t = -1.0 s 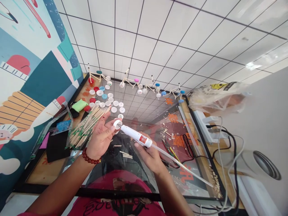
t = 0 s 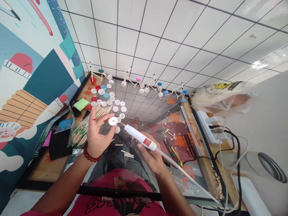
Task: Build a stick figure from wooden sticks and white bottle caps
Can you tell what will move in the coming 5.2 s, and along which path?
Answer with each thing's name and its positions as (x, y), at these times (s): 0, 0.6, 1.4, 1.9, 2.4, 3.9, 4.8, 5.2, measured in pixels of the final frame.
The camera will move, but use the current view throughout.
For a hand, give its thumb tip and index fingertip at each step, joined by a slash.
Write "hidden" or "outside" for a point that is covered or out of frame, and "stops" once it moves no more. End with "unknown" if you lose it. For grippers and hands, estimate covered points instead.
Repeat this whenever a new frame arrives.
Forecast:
white hot glue gun: (140, 137) (137, 138) (137, 137) (141, 136) (158, 113) stops
white bottle cap with a hole: (113, 121) (117, 125) (118, 125) (118, 124) (119, 125) (114, 121) (105, 117) (105, 116)
left hand: (118, 126)/(97, 106) (120, 130)/(111, 119) (120, 131)/(112, 119) (121, 129)/(109, 111) (120, 128)/(111, 110) (117, 125)/(98, 105) (109, 120)/(86, 102) (109, 120)/(87, 102)
right hand: (139, 145)/(137, 136) (137, 145)/(134, 136) (138, 144)/(134, 137) (139, 143)/(137, 136) (155, 119)/(155, 116) (128, 151)/(124, 149) (117, 163)/(111, 153) (114, 160)/(108, 149)

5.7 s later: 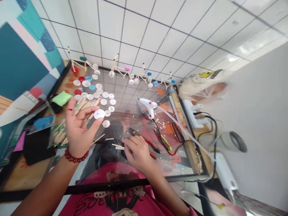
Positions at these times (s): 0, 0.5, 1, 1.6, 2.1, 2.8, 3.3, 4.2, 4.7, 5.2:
white bottle cap with a hole: (99, 114) (113, 122) (119, 127) (118, 127) (93, 130) (76, 159) (64, 147) (116, 125) (126, 124) (127, 123)
left hand: (105, 120)/(79, 98) (116, 127)/(96, 103) (121, 131)/(102, 106) (117, 132)/(101, 104) (88, 128)/(110, 110) (67, 149)/(114, 112) (62, 128)/(90, 100) (115, 129)/(98, 104) (114, 128)/(101, 101) (108, 126)/(106, 104)
right hand: (128, 145)/(122, 143) (145, 140)/(139, 138) (169, 139)/(166, 138) (167, 139)/(165, 136) (139, 136)/(135, 135) (126, 134)/(122, 128) (125, 132)/(122, 128) (118, 131)/(117, 117) (125, 129)/(124, 121) (128, 128)/(126, 120)

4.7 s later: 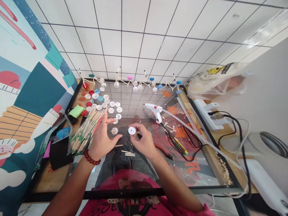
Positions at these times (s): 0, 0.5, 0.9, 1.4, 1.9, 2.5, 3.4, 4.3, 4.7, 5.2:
white bottle cap with a hole: (132, 130) (132, 129) (130, 131) (129, 132) (128, 133) (128, 133) (129, 135) (129, 137) (129, 136) (126, 141)
white bottle cap with a stick axle: (115, 131) (115, 130) (121, 131) (123, 132) (123, 133) (123, 133) (124, 134) (125, 135) (125, 135) (122, 140)
left hand: (121, 134)/(106, 111) (115, 133)/(112, 112) (122, 135)/(109, 112) (125, 136)/(110, 113) (125, 137)/(109, 115) (126, 137)/(110, 116) (125, 138)/(113, 115) (126, 140)/(114, 114) (128, 141)/(114, 114) (128, 143)/(116, 117)
right hand: (132, 135)/(130, 128) (134, 134)/(132, 127) (127, 137)/(129, 129) (128, 138)/(127, 130) (127, 138)/(125, 132) (126, 139)/(125, 132) (126, 140)/(126, 131) (128, 141)/(127, 132) (128, 140)/(127, 133) (130, 144)/(123, 138)

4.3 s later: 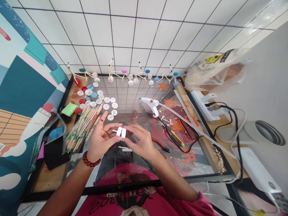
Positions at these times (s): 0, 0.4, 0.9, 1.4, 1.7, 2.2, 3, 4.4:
white bottle cap with a stick axle: (119, 131) (120, 132) (118, 137) (118, 133) (117, 134) (119, 132) (120, 135) (119, 135)
left hand: (121, 137)/(107, 111) (123, 138)/(108, 111) (123, 140)/(111, 114) (122, 135)/(108, 114) (121, 136)/(109, 114) (122, 137)/(102, 114) (124, 139)/(108, 115) (122, 139)/(112, 116)
right hand: (123, 137)/(122, 129) (123, 137)/(122, 129) (125, 140)/(117, 135) (123, 140)/(123, 131) (126, 133)/(123, 131) (126, 132)/(125, 132) (128, 133)/(127, 134) (127, 135)/(125, 137)

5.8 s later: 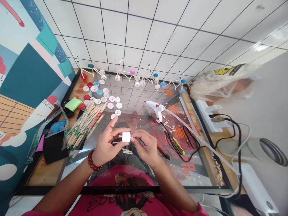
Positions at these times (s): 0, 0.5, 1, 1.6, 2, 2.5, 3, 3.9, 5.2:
right hand: (132, 137)/(130, 139) (129, 141)/(126, 130) (131, 138)/(126, 132) (127, 145)/(126, 134) (126, 142)/(128, 129) (126, 145)/(124, 135) (129, 142)/(126, 133) (130, 139)/(129, 131) (130, 142)/(128, 133)

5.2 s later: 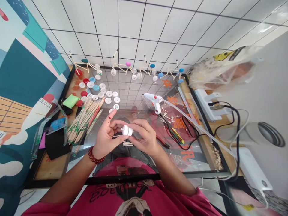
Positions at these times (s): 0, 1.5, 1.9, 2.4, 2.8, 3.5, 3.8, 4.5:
white bottle cap with a hole: (130, 131) (125, 125) (126, 124) (127, 127) (126, 127) (128, 129) stops
white bottle cap with a stick axle: (126, 130) (122, 124) (123, 124) (124, 125) stops
left hand: (128, 136)/(117, 108) (127, 130)/(114, 107) (127, 133)/(114, 105) stops
right hand: (128, 134)/(126, 125) (126, 128)/(123, 121) (127, 127)/(123, 120) (127, 128)/(122, 123) (127, 130)/(122, 125) (127, 132)/(123, 126) stops

